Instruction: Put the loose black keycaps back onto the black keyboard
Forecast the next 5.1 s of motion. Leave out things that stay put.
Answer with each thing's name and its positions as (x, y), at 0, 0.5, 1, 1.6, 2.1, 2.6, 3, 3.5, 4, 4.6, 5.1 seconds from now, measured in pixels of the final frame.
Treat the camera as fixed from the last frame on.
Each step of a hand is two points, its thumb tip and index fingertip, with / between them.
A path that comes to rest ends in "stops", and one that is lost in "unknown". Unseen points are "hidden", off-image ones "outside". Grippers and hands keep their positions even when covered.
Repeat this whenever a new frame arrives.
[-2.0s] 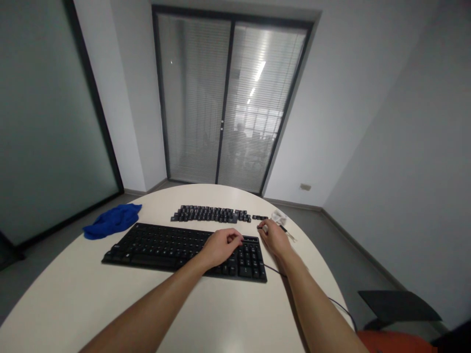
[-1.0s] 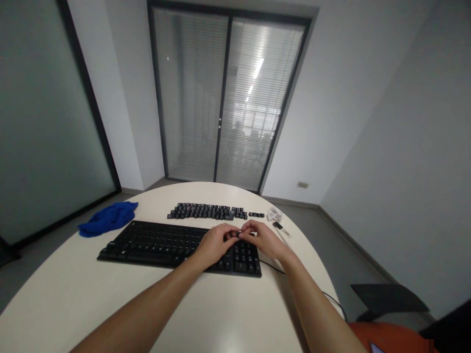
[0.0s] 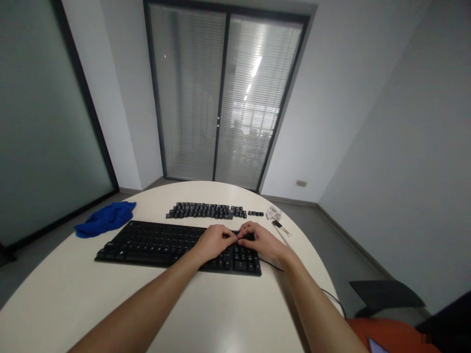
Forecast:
black keycap: (261, 214) (261, 214) (261, 214) (261, 214) (261, 214) (261, 214) (261, 214) (261, 214) (261, 218) (257, 224) (254, 234)
left hand: (238, 238)/(238, 241) (237, 240)/(237, 243) (237, 243)/(237, 243) (236, 242)/(237, 243) (235, 240)/(228, 230) stops
right hand: (239, 242)/(238, 240) (240, 244)/(238, 241) (240, 244)/(238, 241) (239, 239)/(239, 232) (239, 240)/(239, 233) (237, 242)/(240, 233) (251, 225)/(250, 222) (259, 224)/(261, 208) (261, 225)/(260, 218) (258, 228)/(256, 224) (255, 236)/(251, 235)

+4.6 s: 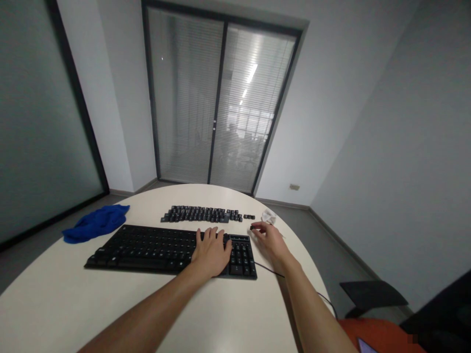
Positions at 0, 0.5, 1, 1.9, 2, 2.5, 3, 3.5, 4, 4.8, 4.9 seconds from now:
black keycap: (252, 227) (250, 238) (250, 240) stops
right hand: (253, 231)/(251, 228) (251, 240)/(247, 239) (250, 244)/(247, 242) (251, 244)/(247, 243) (251, 245)/(247, 243) (252, 248)/(246, 243) (250, 246)/(250, 244) stops

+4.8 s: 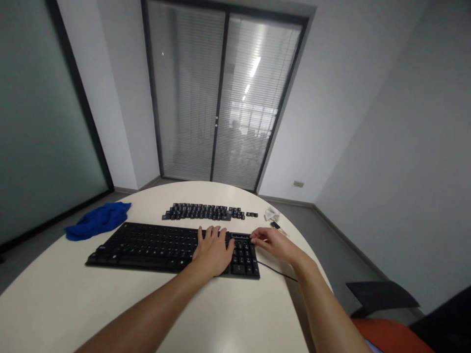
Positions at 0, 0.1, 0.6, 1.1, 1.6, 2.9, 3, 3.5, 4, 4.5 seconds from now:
black keycap: (256, 215) (256, 215) (256, 215) (256, 215) (256, 215) (249, 230) (247, 233) (246, 237) stops
right hand: (252, 240)/(251, 243) (251, 241)/(251, 243) (250, 239)/(250, 238) (249, 243)/(248, 236) (255, 224)/(253, 221) (250, 231)/(249, 228) (247, 234)/(246, 232) (247, 239)/(244, 238) (246, 240)/(244, 242) (246, 235)/(245, 230)

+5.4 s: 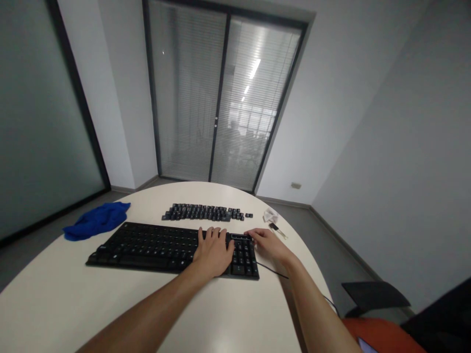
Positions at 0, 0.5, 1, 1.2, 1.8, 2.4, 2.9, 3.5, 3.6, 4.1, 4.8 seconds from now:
black keycap: (251, 216) (251, 216) (251, 216) (251, 216) (251, 216) (251, 216) (251, 216) (251, 216) (251, 215) (255, 223) (253, 230)
right hand: (246, 233)/(244, 239) (243, 238)/(242, 236) (244, 241)/(242, 235) (249, 241)/(244, 234) (252, 240)/(247, 235) (252, 242)/(251, 244) (259, 230)/(257, 225) (252, 224)/(253, 213) (252, 224)/(253, 214) (253, 224)/(253, 221) (252, 234)/(248, 228)

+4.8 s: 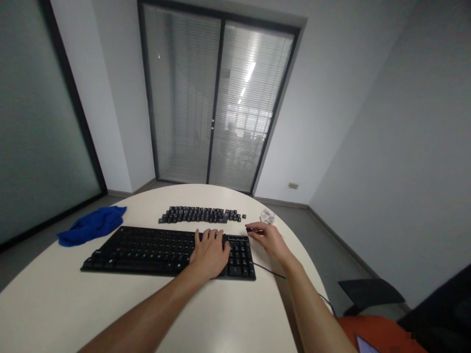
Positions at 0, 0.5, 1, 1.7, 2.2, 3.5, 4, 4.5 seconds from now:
black keycap: (249, 230) (237, 238) stops
right hand: (249, 234)/(245, 228) (240, 242)/(234, 239) stops

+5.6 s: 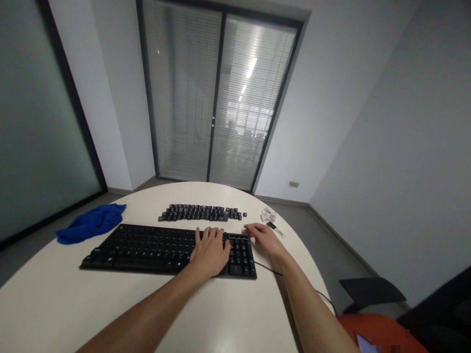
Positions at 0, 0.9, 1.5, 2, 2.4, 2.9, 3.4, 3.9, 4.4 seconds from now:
black keycap: (245, 214) (245, 214) (245, 217) (251, 228) (240, 228) (231, 237) stops
right hand: (247, 226)/(243, 230) (250, 228)/(251, 214) (246, 222)/(245, 214) (254, 229)/(250, 227) (243, 229)/(239, 224) (234, 238)/(231, 236) stops

